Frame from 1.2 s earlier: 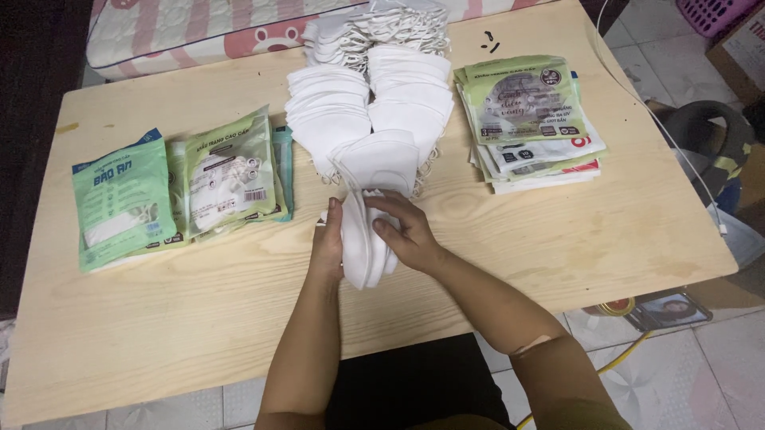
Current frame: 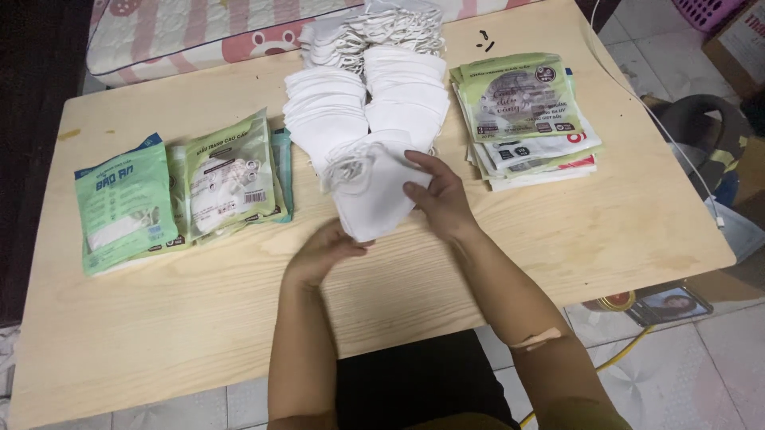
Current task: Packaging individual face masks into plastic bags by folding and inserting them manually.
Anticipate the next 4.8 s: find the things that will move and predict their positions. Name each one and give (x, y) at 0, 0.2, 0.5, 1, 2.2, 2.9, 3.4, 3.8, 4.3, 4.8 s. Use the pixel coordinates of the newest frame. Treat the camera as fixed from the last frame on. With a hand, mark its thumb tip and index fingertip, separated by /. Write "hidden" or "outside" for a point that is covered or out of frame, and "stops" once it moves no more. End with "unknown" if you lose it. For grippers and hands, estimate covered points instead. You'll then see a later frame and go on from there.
bunch of white face masks: (373, 195) (383, 201) (397, 210) (407, 216) (236, 229) (412, 284) (457, 233) (431, 251) (376, 267) (367, 275)
light green mask bag with script lettering: (518, 98) (518, 98) (518, 98) (518, 98) (406, 211) (328, 266) (327, 277) (307, 277) (315, 284) (318, 288)
left hand: (365, 253)/(365, 227) (380, 233)/(373, 212) (394, 239)/(380, 212) (380, 238)/(386, 208) (263, 250)/(266, 275) (389, 309)/(381, 279) (400, 256)/(369, 219) (355, 276)/(347, 259) (355, 274)/(352, 263) (358, 285)/(348, 279)
right hand: (405, 186)/(408, 153) (411, 203)/(416, 165) (424, 230)/(427, 190) (432, 231)/(423, 196) (388, 257)/(385, 250) (416, 284)/(409, 254) (456, 241)/(456, 216) (433, 259)/(434, 235) (387, 271)/(377, 255) (383, 279)/(368, 268)

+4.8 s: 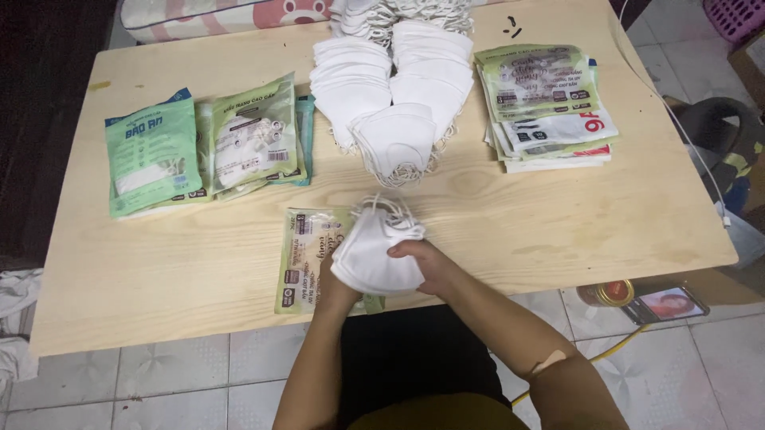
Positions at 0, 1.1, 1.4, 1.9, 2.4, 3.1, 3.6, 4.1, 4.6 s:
bunch of white face masks: (378, 252) (340, 274) (345, 273) (384, 293) (377, 269) (372, 249) (322, 236) (264, 192) (133, 149)
light green mask bag with script lettering: (330, 259) (345, 267) (366, 271) (386, 280) (370, 256) (371, 233) (314, 220) (259, 174) (133, 150)
left hand: (370, 261)/(359, 254) (397, 266)/(392, 259) (432, 285)/(418, 275) (347, 251)/(352, 248) (339, 250)/(339, 244) (315, 262)/(320, 261) (291, 259)/(283, 245) (272, 251)/(264, 227) (122, 188)/(125, 155)
right hand: (394, 258)/(379, 246) (375, 267)/(364, 253) (373, 259)/(361, 245) (388, 240)/(374, 225) (397, 235)/(395, 227) (394, 206)/(397, 199) (320, 235)/(325, 208) (263, 183)/(274, 160) (266, 193)/(238, 156)

